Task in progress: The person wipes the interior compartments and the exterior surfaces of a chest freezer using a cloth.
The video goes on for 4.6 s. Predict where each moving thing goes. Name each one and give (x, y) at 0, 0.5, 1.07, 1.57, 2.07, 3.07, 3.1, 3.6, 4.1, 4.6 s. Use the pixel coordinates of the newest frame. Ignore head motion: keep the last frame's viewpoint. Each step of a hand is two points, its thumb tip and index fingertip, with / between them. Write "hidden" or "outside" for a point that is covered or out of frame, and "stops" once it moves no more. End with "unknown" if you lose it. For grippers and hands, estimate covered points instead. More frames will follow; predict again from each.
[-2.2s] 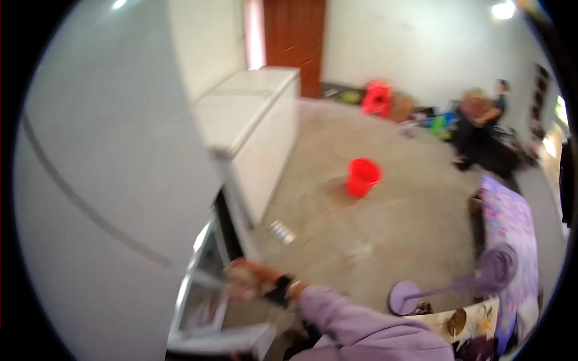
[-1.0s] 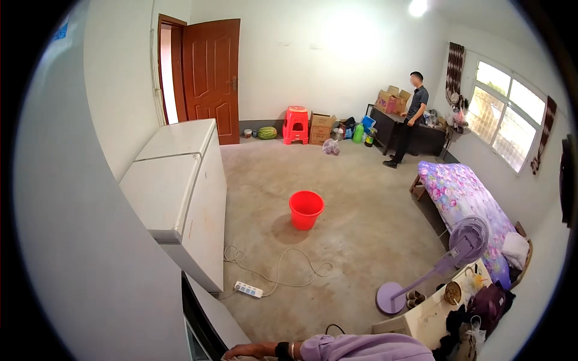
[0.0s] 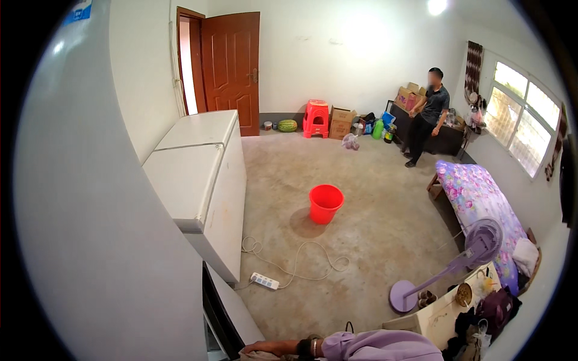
beige cleaning cloth: (257, 356) (274, 358) outside outside (300, 348) (232, 354) (233, 354) (240, 304) (237, 295) (220, 316)
white lower fridge door with black trim: (230, 314) (232, 309) (230, 314) (232, 312) (222, 324) stops
left hand: (253, 360)/(255, 353) outside outside outside outside outside outside outside outside outside
right hand: (249, 352)/(245, 357) (257, 346)/(256, 354) (240, 350)/(237, 357) (256, 352)/(244, 351) (293, 328)/(284, 338) outside outside/(229, 360) (238, 308)/(235, 305) (227, 296)/(229, 287) (213, 319)/(210, 312)

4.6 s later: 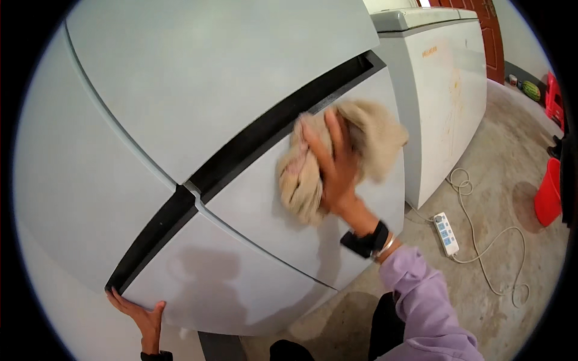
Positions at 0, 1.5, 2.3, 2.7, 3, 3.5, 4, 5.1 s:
beige cleaning cloth: (336, 155) (417, 218) (381, 247) (262, 200) (281, 288) (201, 262) (239, 289) (257, 251)
left hand: (162, 300)/(109, 287) (156, 302)/(107, 291) (167, 298)/(114, 289) (171, 295)/(116, 287) (183, 332)/(157, 323) outside unknown
right hand: (319, 154)/(323, 125) (410, 210)/(411, 206) (379, 238)/(383, 235) (253, 202)/(251, 180) (288, 298)/(278, 301) (207, 277)/(184, 275) (247, 292)/(231, 295) (246, 258)/(233, 250)

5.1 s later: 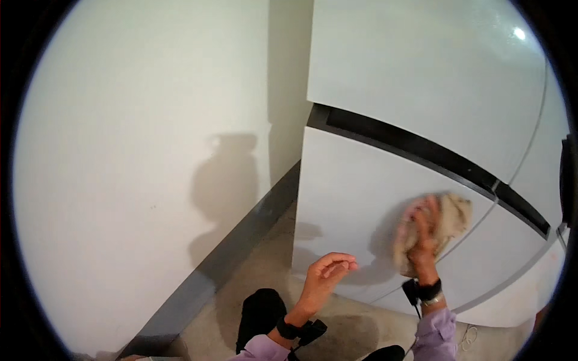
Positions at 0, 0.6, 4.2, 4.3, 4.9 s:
beige cleaning cloth: (433, 227) (310, 272) (284, 197) (286, 199) (252, 174)
left hand: (344, 262)/(351, 259) (277, 283)/(277, 280) (286, 182)/(290, 187) (288, 185)/(291, 193) (250, 177)/(259, 170)
right hand: (415, 221)/(423, 208) (304, 285)/(295, 274) (495, 163)/(509, 138) (496, 161)/(510, 137) (482, 174)/(502, 134)

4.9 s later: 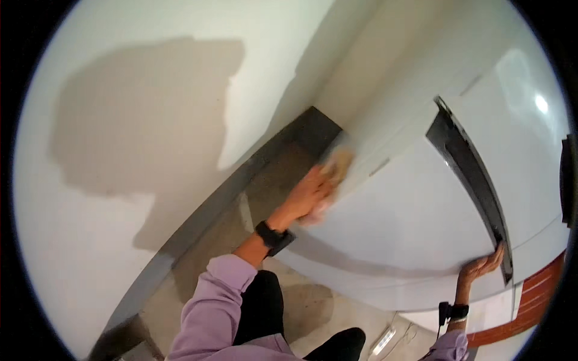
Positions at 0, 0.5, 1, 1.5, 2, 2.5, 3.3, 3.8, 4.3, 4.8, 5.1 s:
beige cleaning cloth: (329, 183) hidden hidden hidden (391, 300) (490, 301) (506, 281) (506, 296) (511, 278) (485, 275) (482, 281)
left hand: (332, 190)/(333, 178) (292, 235)/(291, 237) (323, 253)/(318, 253) (332, 258)/(324, 258) (393, 292)/(381, 295) (495, 293)/(489, 292) (505, 290)/(505, 284) (507, 303)/(509, 299) (508, 287)/(513, 278) (491, 261)/(484, 259) (487, 266)/(481, 264)
right hand: (485, 258)/(501, 242) (476, 259)/(489, 246) (476, 256)/(488, 238) (470, 258)/(477, 241) (461, 274)/(478, 256) (507, 315)/(511, 308) (506, 291)/(508, 288) (505, 294)/(501, 291) (504, 294)/(506, 289) stops

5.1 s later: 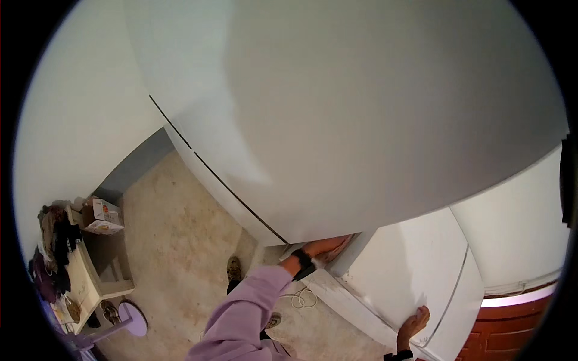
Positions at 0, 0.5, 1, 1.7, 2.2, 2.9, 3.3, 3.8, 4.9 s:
beige cleaning cloth: (336, 252) (359, 235) (400, 172) (329, 239) (275, 279) (389, 281) (438, 277) (376, 212) (444, 217)
left hand: (344, 234)/(345, 231) (361, 246)/(373, 234) (403, 180)/(407, 176) (324, 199)/(320, 205) (282, 257)/(284, 264) (368, 261)/(373, 233) (353, 226)/(346, 205) (352, 227)/(345, 208) (331, 225)/(320, 208)
right hand: (415, 318)/(420, 308) (408, 317)/(414, 308) (404, 325)/(407, 318) (405, 331)/(411, 322) (403, 323)/(411, 314) (389, 302)/(406, 290) (422, 289)/(438, 281) (369, 215)/(379, 199) (428, 220)/(442, 207)

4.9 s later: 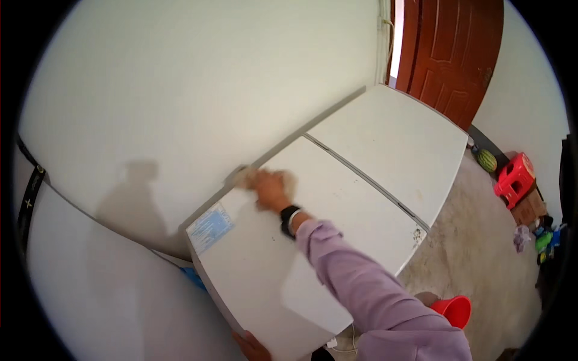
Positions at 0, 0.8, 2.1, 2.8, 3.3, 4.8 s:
beige cleaning cloth: (260, 181) (362, 254) (405, 234) (409, 232) (395, 253) (410, 208)
left hand: (250, 333)/(238, 332) (248, 315)/(224, 309) (303, 305)/(288, 294) (304, 304)/(290, 293) (305, 307)/(291, 295) (311, 316)/(295, 302)
right hand: (261, 207)/(248, 185) (359, 278)/(355, 261) (402, 244)/(404, 241) (401, 246)/(406, 239) (390, 263)/(395, 251) (410, 212)/(405, 206)

